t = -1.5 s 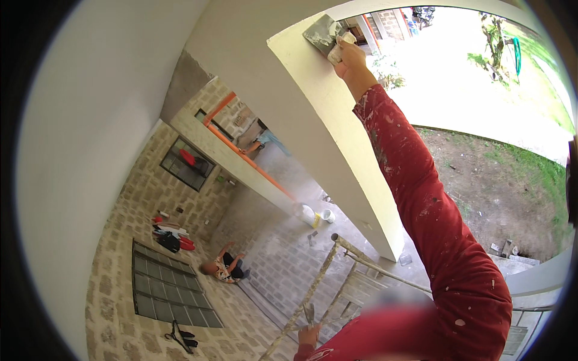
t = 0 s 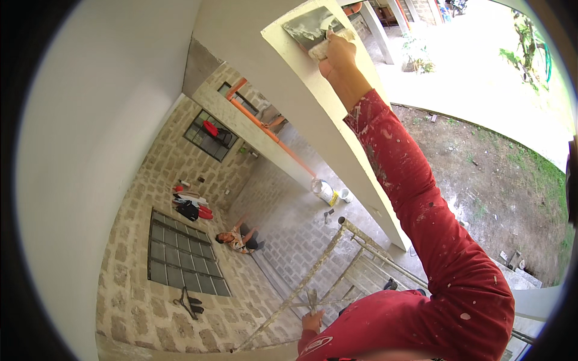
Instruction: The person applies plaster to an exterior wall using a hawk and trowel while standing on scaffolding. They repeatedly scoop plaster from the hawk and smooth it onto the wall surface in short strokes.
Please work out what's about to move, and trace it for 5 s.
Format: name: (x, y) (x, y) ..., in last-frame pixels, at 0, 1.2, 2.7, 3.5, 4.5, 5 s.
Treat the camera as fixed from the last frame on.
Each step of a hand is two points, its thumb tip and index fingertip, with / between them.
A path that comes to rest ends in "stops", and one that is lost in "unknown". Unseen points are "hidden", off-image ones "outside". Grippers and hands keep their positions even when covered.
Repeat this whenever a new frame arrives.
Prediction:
rectangular steel scraper with wooden grip: (316, 32) (304, 16) (333, 15) (298, 42) (439, 218) (389, 209)
wide putty knife: (312, 300) (318, 303) (315, 305) (319, 305) (320, 261) (327, 212)
left hand: (325, 312)/(321, 316) (329, 313)/(327, 318) (325, 315)/(323, 320) (329, 315)/(328, 322) (319, 279)/(310, 281) (299, 230)/(293, 224)
right hand: (330, 33)/(332, 36) (322, 1)/(317, 1) (350, 16)/(347, 14) (313, 43)/(309, 39) (439, 213)/(444, 208) (400, 222)/(384, 206)

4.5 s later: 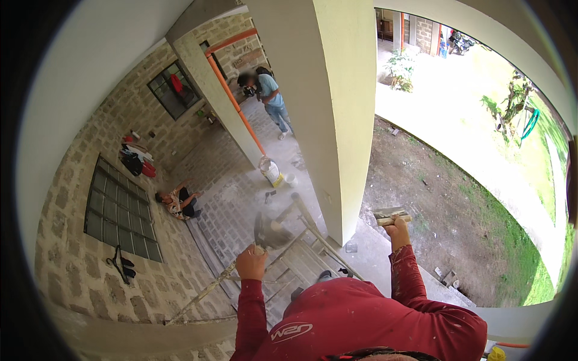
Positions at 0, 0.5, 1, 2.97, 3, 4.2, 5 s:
rectangular steel scraper with wooden grip: (390, 216) (370, 180) (345, 189) (307, 15) (316, 16) (333, 167) outside
wide putty knife: (269, 233) (303, 173) (287, 158) (261, 230) (263, 222) (270, 149) (252, 244)
left hand: (266, 251)/(256, 252) (269, 187)/(264, 179) (257, 173)/(252, 171) (254, 249)/(244, 246) (256, 242)/(245, 239) (242, 176)/(233, 172) (250, 263)/(240, 262)
right hand: (391, 210)/(396, 207) (375, 196)/(368, 175) (359, 193)/(340, 184) (308, 35)/(314, 18) (315, 42)/(317, 22) (349, 169)/(329, 162) (375, 12)/(379, 17)

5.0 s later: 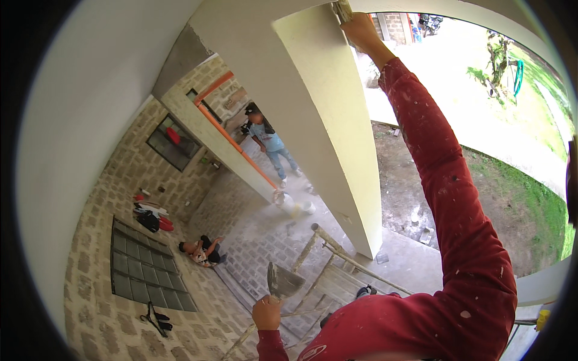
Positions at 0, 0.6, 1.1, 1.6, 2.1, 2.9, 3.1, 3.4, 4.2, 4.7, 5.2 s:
rectangular steel scraper with wooden grip: (341, 11) (350, 19) (312, 24) (312, 192) (343, 162) (330, 28) (287, 37) (348, 24) (287, 84) (349, 168) (335, 181)
wide putty knife: (283, 282) (287, 267) (288, 298) (280, 209) (284, 197) (301, 243) (300, 257) (303, 265) (291, 250) (296, 195) (285, 193)
left hand: (284, 301)/(274, 301) (286, 286)/(276, 285) (292, 312)/(281, 313) (279, 234)/(269, 234) (263, 226)/(252, 219) (294, 266)/(285, 266) (298, 279)/(288, 279) (300, 286)/(290, 284) (287, 270)/(277, 271) (281, 226)/(269, 217) (263, 217)/(255, 219)
right hand: (342, 25)/(347, 28) (344, 37)/(349, 40) (314, 43)/(320, 40) (328, 209)/(305, 195) (360, 174)/(338, 158) (328, 38)/(333, 43) (298, 56)/(300, 46) (341, 42)/(346, 41) (297, 111)/(287, 83) (359, 182)/(338, 169) (355, 183)/(329, 178)

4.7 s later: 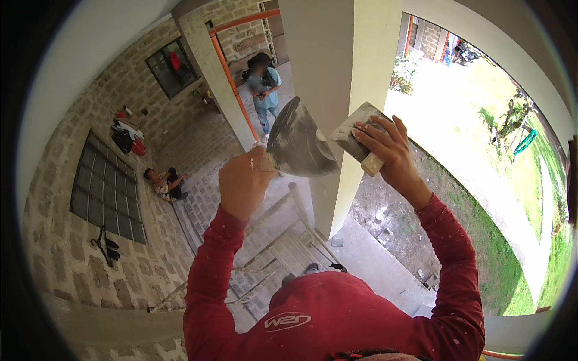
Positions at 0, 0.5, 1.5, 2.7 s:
rectangular steel scraper with wooden grip: (363, 134) (347, 141) (374, 3) (352, 147)
wide putty knife: (299, 143) (291, 136) (279, 237) (315, 145)
left hand: (272, 169)/(263, 156) (259, 154)/(250, 152) (276, 258)/(263, 253) (297, 171)/(292, 169)
right hand: (367, 152)/(354, 131) (364, 150)/(344, 135) (381, 23)/outside (357, 165)/(348, 140)

